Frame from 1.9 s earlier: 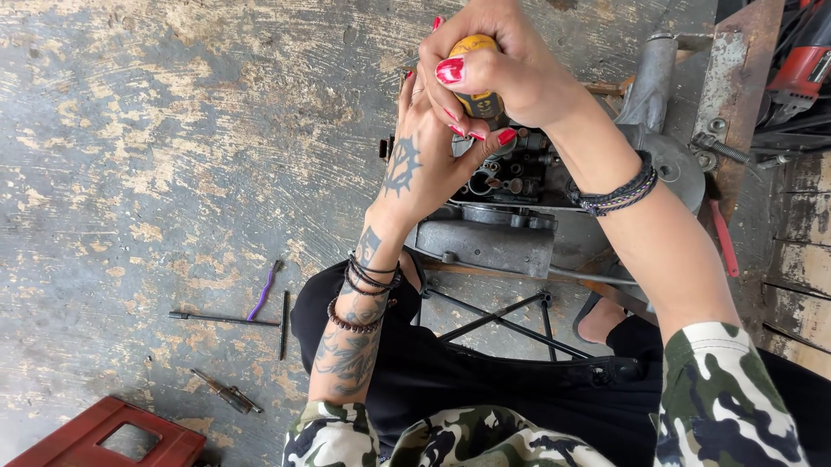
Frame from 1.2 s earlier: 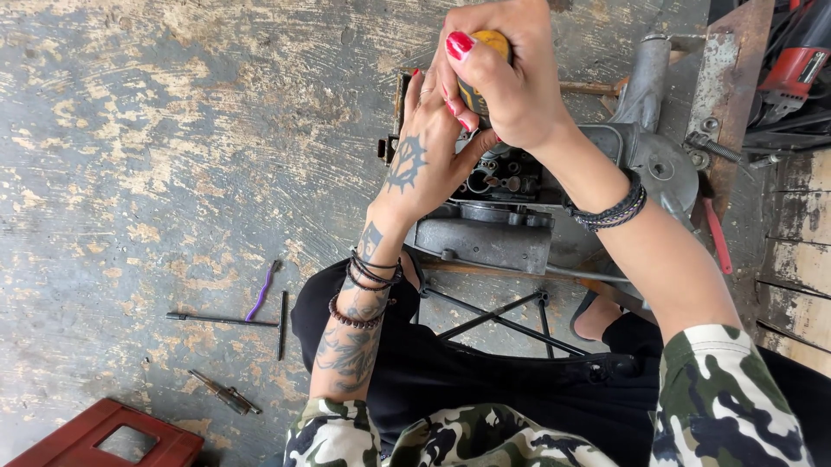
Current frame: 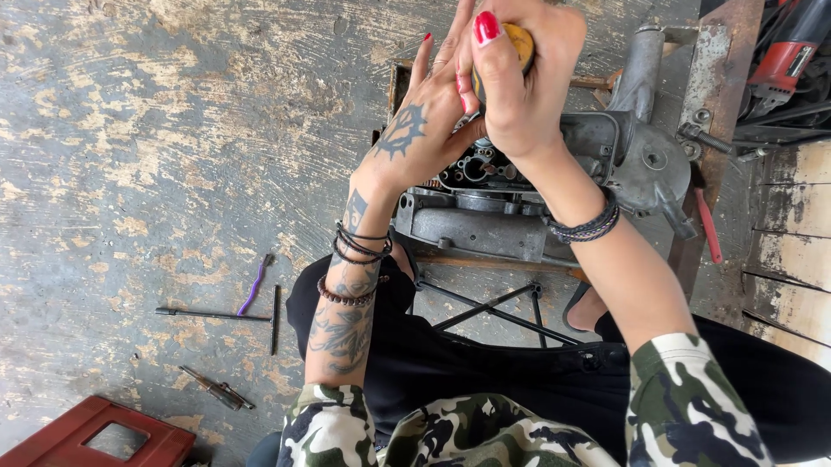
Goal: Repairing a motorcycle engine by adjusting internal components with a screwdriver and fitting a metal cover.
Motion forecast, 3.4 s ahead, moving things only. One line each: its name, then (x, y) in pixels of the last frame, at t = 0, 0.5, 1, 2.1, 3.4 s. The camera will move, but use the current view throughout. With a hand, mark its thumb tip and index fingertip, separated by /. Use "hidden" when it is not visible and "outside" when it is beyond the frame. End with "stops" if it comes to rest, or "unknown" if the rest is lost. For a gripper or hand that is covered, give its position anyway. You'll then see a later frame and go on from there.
yellow and black screwdriver: (506, 58) (548, 64) (755, 86) (626, 172) (608, 186)
left hand: (488, 111)/(491, 97) (521, 119)/(530, 32) (439, 65)/(452, 20) (408, 51)/(416, 6) (430, 47)/(443, 7)
right hand: (476, 16)/(467, 78) (516, 34)/(491, 78) (821, 90)/(788, 54) (644, 186)/(653, 159) (743, 231)/(736, 215)

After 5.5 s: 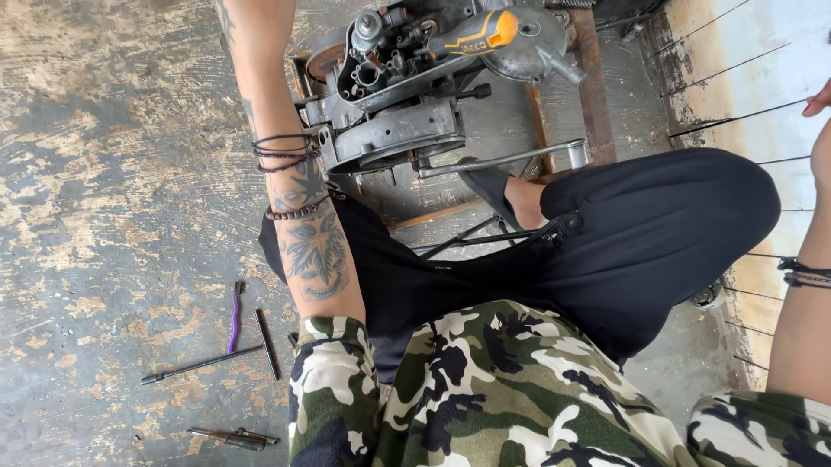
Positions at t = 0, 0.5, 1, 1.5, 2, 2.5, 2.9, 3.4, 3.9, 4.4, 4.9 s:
yellow and black screwdriver: (473, 35) (473, 35) (473, 35) (473, 35) (473, 35) (466, 4) outside outside outside outside outside
red-handled wire brush: hidden (812, 7) outside outside (510, 44) outside (461, 30) (449, 53) outside stops

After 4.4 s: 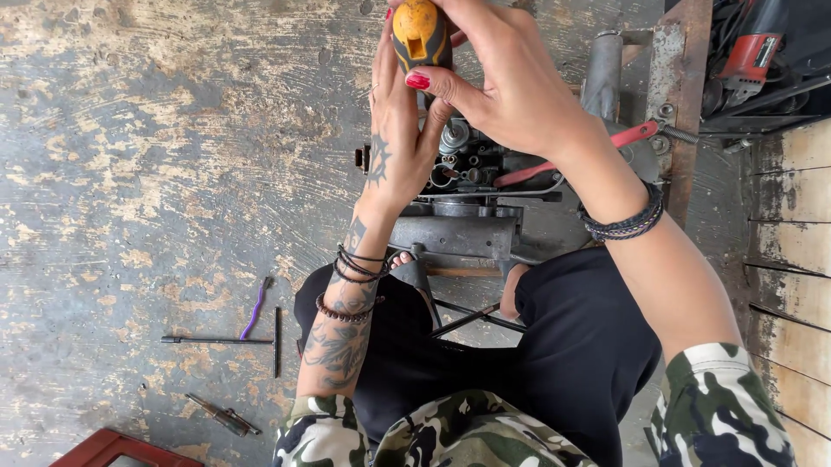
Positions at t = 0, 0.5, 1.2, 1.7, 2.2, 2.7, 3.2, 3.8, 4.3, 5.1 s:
yellow and black screwdriver: (422, 36) (421, 41) (446, 47) (405, 58) (417, 65) (446, 36) (437, 43) (433, 55) (427, 70) (445, 71)
left hand: (448, 94)/(418, 31) (453, 97)/(432, 72) (461, 106)/(437, 117) (435, 118)/(425, 123) (437, 114)/(441, 95) (464, 109)/(444, 104) (464, 103)/(443, 108) (452, 111)/(438, 119) (441, 117)/(442, 115) (438, 119)/(444, 104)
right hand: (412, 74)/outside (416, 70)/(395, 9) (405, 72)/(399, 51) (337, 43)/(393, 87) (351, 37)/(400, 87) (370, 29)/(415, 81) (366, 37)/(422, 78) (365, 39)/(414, 85) (361, 43)/(405, 99) (394, 34)/(419, 89)

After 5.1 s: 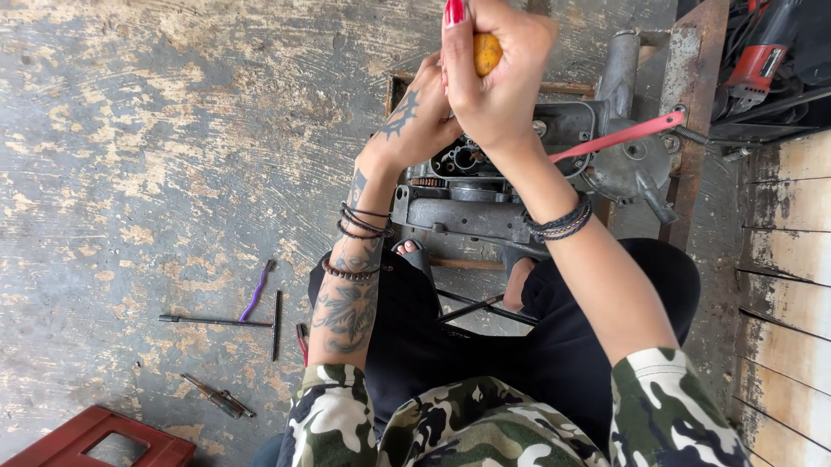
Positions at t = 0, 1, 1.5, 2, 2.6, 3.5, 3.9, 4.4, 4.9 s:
yellow and black screwdriver: (484, 56) (474, 25) (377, 9) (382, 11) (395, 7) (392, 10) (396, 11) (398, 16) (412, 18)
left hand: (468, 105)/(474, 90) (491, 94)/(464, 81) (430, 36)/(442, 24) (431, 40)/(441, 39) (433, 47)/(446, 23) (436, 45)/(451, 27) (444, 46)/(459, 25) (443, 49)/(460, 25) (453, 51)/(470, 31)
right hand: (455, 9)/(468, 67) (421, 6)/(452, 54) (482, 123)/(484, 104) (487, 123)/(486, 109) (494, 115)/(493, 104) (509, 85)/(514, 81) (489, 121)/(487, 104) (489, 107)/(491, 105) (487, 103)/(491, 106)

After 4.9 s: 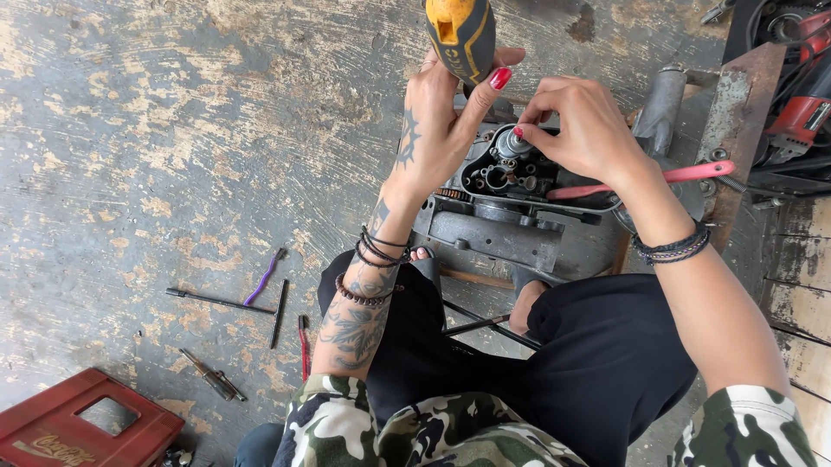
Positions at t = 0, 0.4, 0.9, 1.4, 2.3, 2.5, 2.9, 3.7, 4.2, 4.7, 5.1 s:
yellow and black screwdriver: (461, 38) (462, 40) (464, 41) (544, 71) (545, 35) (541, 38) (543, 40) (551, 48) (546, 52) (547, 70) (547, 65)
left hand: (499, 75)/(517, 56) (499, 75)/(516, 54) (501, 75)/(518, 55) (545, 106)/(530, 65) (552, 101)/(526, 95) (548, 104)/(524, 94) (547, 107)/(526, 95) (550, 111)/(535, 81) (548, 118)/(534, 80) (551, 122)/(531, 124) (548, 115)/(533, 124)
right hand: (521, 126)/(525, 129) (521, 118)/(535, 120) (522, 141)/(524, 130) (565, 96)/(565, 60) (492, 41)/(512, 50) (488, 42)/(509, 49) (491, 41)/(507, 48) (496, 43)/(514, 57) (494, 56)/(517, 78) (516, 80)/(533, 107) (518, 73)/(532, 103)

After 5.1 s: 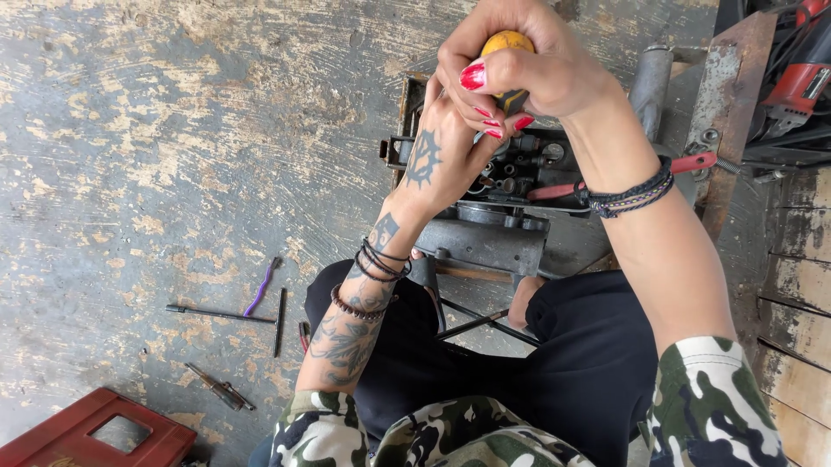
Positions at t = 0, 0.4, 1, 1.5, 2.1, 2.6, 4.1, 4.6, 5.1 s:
yellow and black screwdriver: (508, 67) (503, 69) (495, 67) (498, 65) (496, 74) (517, 105) (486, 86) (480, 110) (481, 117)
left hand: (518, 116)/(505, 126) (517, 120)/(503, 128) (513, 118)/(500, 113) (509, 126)/(489, 129) (500, 126)/(487, 122) (493, 131)/(504, 101) (494, 120)/(478, 75) (505, 132)/(483, 140) (509, 134)/(487, 138)
right hand: (469, 84)/(491, 112) (467, 87)/(494, 115) (457, 80)/(480, 109) (444, 66)/(468, 112) (441, 49)/(450, 108) (484, 60)/(469, 106) (447, 83)/(459, 122) (443, 67)/(453, 121) (458, 69)/(456, 118)

